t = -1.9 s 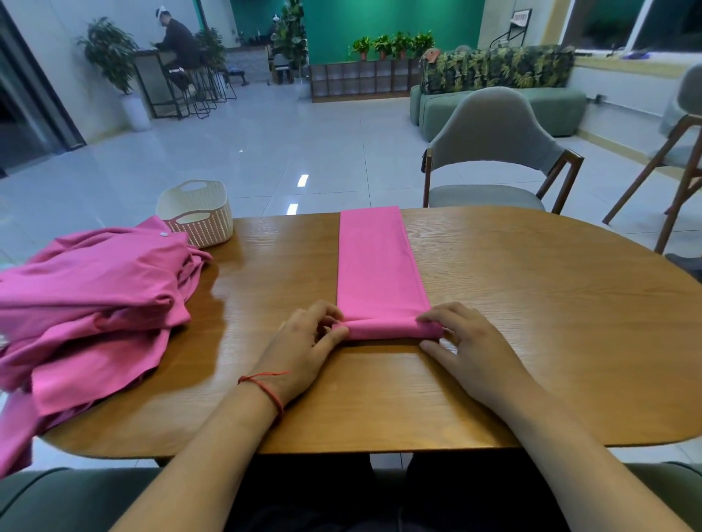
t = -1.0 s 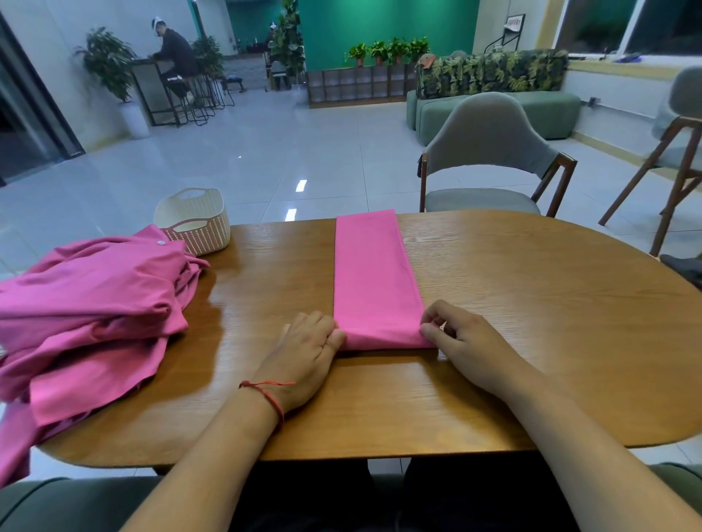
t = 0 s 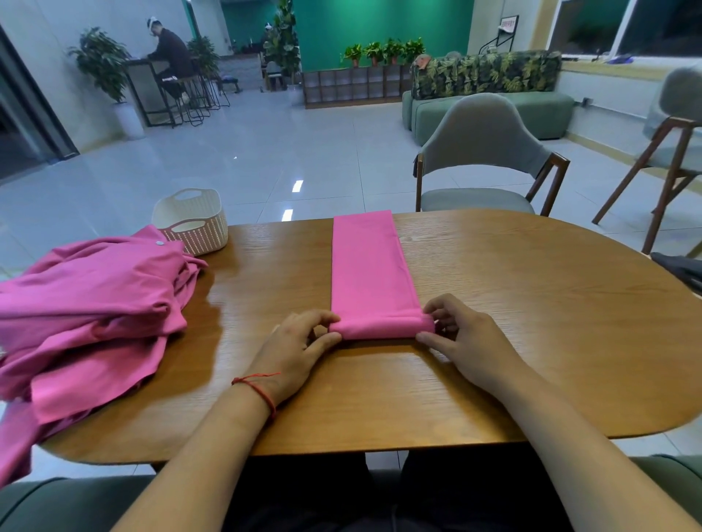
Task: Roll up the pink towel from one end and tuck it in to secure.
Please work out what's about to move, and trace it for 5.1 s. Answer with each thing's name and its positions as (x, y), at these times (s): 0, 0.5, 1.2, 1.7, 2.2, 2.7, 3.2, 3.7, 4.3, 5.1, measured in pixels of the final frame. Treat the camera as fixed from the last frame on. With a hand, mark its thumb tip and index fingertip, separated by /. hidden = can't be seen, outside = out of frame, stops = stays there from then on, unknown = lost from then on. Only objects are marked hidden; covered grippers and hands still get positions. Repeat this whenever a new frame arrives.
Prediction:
left hand: (337, 335)/(338, 319) (331, 328)/(331, 333) (338, 341)/(341, 316) (337, 335)/(335, 313) (338, 328)/(334, 338) (341, 329)/(338, 325) (342, 336)/(338, 320) (337, 329)/(336, 332) (342, 348)/(343, 320) (338, 329)/(338, 333)
right hand: (419, 338)/(425, 316) (418, 326)/(425, 328) (417, 324)/(417, 321) (409, 325)/(411, 309) (418, 319)/(415, 328) (413, 316)/(431, 331) (408, 333)/(419, 318) (413, 320)/(429, 335) (422, 309)/(421, 328) (402, 328)/(417, 331)

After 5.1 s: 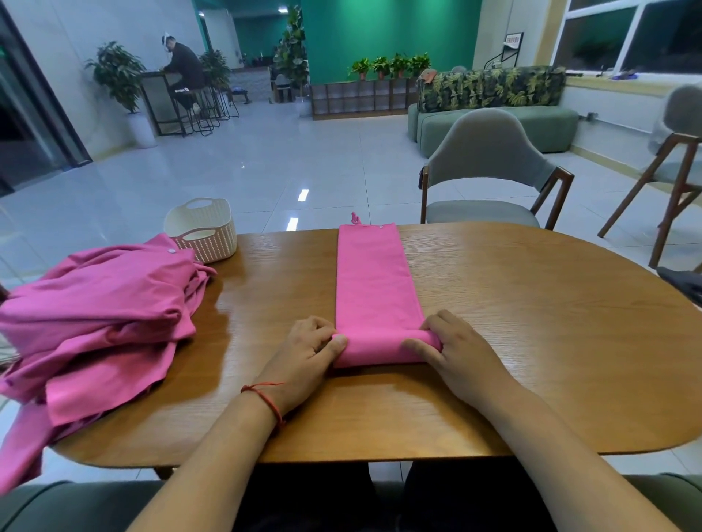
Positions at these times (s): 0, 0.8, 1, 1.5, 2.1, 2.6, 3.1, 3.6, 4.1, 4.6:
pink towel with strap: (377, 302) (380, 300) (381, 305) (383, 304) (384, 310) (385, 309) (390, 318) (390, 313) (390, 321) (385, 318)
left hand: (344, 339)/(343, 342) (347, 345)/(345, 333) (343, 336)/(345, 339) (350, 364)/(346, 328) (361, 363)/(353, 332) (357, 357)/(353, 334) (352, 339)/(346, 356) (357, 345)/(355, 332) (357, 336)/(350, 338) (361, 340)/(351, 337)
right hand: (406, 339)/(422, 342) (403, 345)/(420, 329) (407, 333)/(426, 343) (420, 324)/(427, 335) (421, 322)/(439, 347) (433, 319)/(431, 328) (430, 319)/(440, 350) (434, 319)/(431, 330) (434, 320)/(440, 347) (432, 319)/(430, 327)

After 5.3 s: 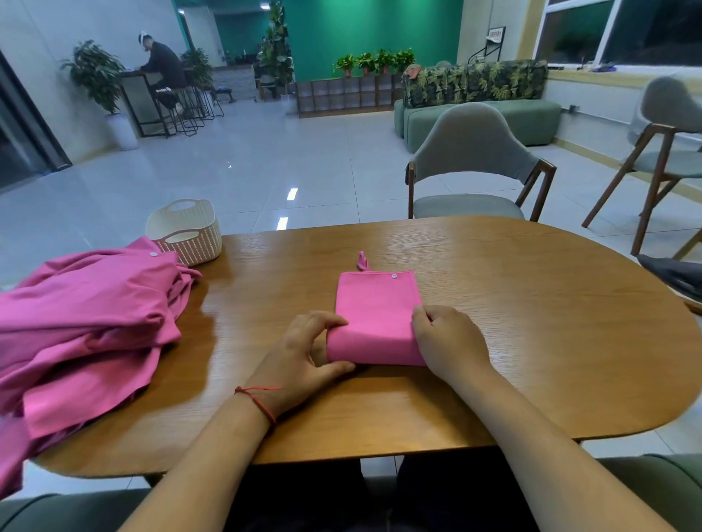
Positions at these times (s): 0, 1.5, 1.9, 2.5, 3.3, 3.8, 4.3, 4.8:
pink towel with strap: (376, 324) (371, 326) (372, 339) (367, 339) (374, 342) (377, 329) (363, 310) (369, 255)
left hand: (352, 369)/(346, 325) (347, 337)/(340, 325) (339, 330)/(339, 330) (339, 324)/(339, 329) (352, 312)/(351, 328) (370, 307)/(359, 307) (356, 304)/(350, 283) (364, 225)/(360, 243)
right hand: (423, 308)/(431, 340) (419, 310)/(415, 316) (421, 311)/(424, 338) (414, 314)/(407, 324) (391, 329)/(390, 324) (371, 357)/(388, 325) (371, 336)/(377, 297) (375, 273)/(371, 243)

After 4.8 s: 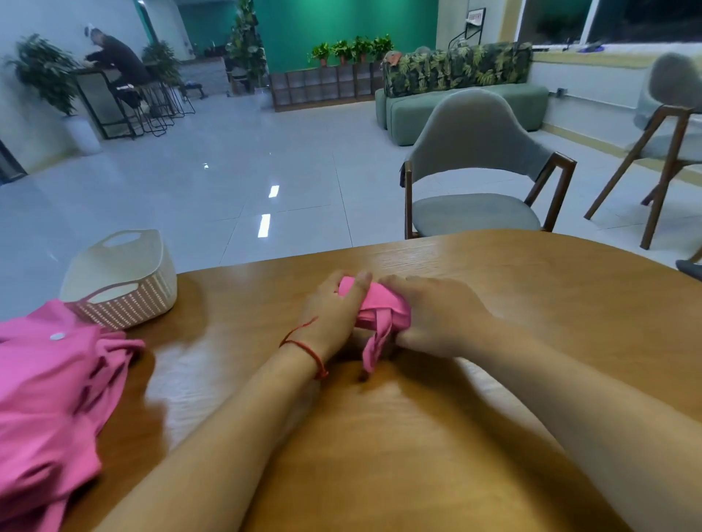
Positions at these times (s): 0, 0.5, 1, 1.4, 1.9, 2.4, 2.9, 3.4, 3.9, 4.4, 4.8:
pink towel with strap: (376, 306) (371, 257) (376, 247) (387, 236) (387, 235) (386, 237) (387, 237) (384, 240) (386, 238) (373, 243) (379, 242)
left hand: (368, 268)/(363, 288) (362, 234)/(363, 239) (351, 227)/(340, 225) (381, 250)/(367, 246) (379, 249)/(377, 245) (369, 247)/(361, 237) (359, 240)/(364, 241) (363, 246)/(368, 239) (351, 236)/(346, 222) (342, 227)/(339, 224) (357, 251)/(362, 249)
right hand: (386, 331)/(378, 288) (372, 276)/(366, 232) (381, 260)/(383, 220) (392, 252)/(399, 213) (391, 250)/(401, 213) (388, 251)/(399, 214) (388, 250)/(399, 215) (389, 253)/(397, 219) (389, 255)/(396, 219) (372, 259)/(375, 218) (363, 252)/(379, 217)

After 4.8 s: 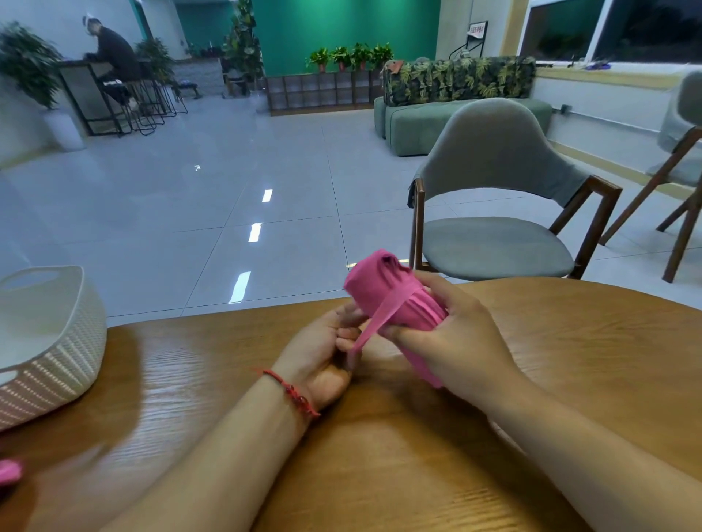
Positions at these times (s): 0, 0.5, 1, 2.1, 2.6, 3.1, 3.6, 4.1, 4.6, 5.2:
pink towel with strap: (397, 307) (434, 288) (390, 330) (370, 322) (390, 323) (393, 317) (384, 315) (357, 329) (204, 359) (15, 302)
left hand: (362, 314)/(370, 311) (391, 318)/(402, 314) (364, 278)/(356, 259) (310, 299)/(333, 295) (357, 291)/(357, 294) (348, 278)/(359, 292) (327, 274)/(349, 295) (282, 295)/(299, 300) outside/(19, 314) outside
right hand: (376, 331)/(399, 272) (432, 283)/(420, 281) (386, 356)/(387, 302) (402, 328)/(396, 291) (423, 287)/(415, 284) (413, 305)/(422, 284) (410, 294)/(411, 285) (417, 305)/(394, 295) (159, 455)/(199, 398) outside

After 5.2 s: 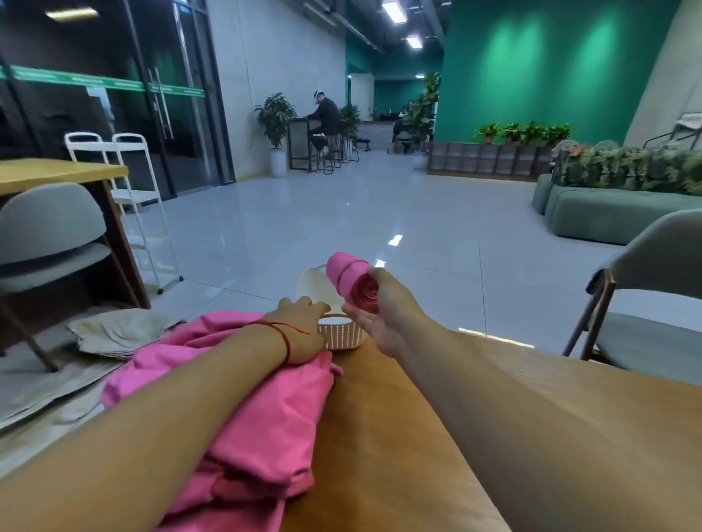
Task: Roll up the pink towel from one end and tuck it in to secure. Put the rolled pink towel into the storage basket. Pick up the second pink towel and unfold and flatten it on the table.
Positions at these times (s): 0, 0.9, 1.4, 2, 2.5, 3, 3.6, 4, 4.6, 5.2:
pink towel with strap: (354, 281) (345, 303) stops
pink cloth with white label: (247, 395) (247, 395) (201, 415) (231, 418) (623, 459) outside outside outside outside outside
large crumpled pink cloth: hidden hidden (169, 521) (169, 521) (169, 521) outside (427, 514) outside outside outside
left hand: (324, 332)/(326, 310) (296, 319)/(292, 305) (155, 410)/(189, 362) (189, 349)/(205, 341) (603, 323)/(610, 291) (523, 416)/(511, 366) outside/(496, 484) outside outside/(518, 515) outside/(586, 429)
right hand: (360, 270)/(355, 280) (353, 293)/(349, 303) (247, 400)/(274, 360) (353, 375)/(354, 372) outside outside outside/(691, 484) outside outside/(563, 504) (567, 458)/(547, 372)

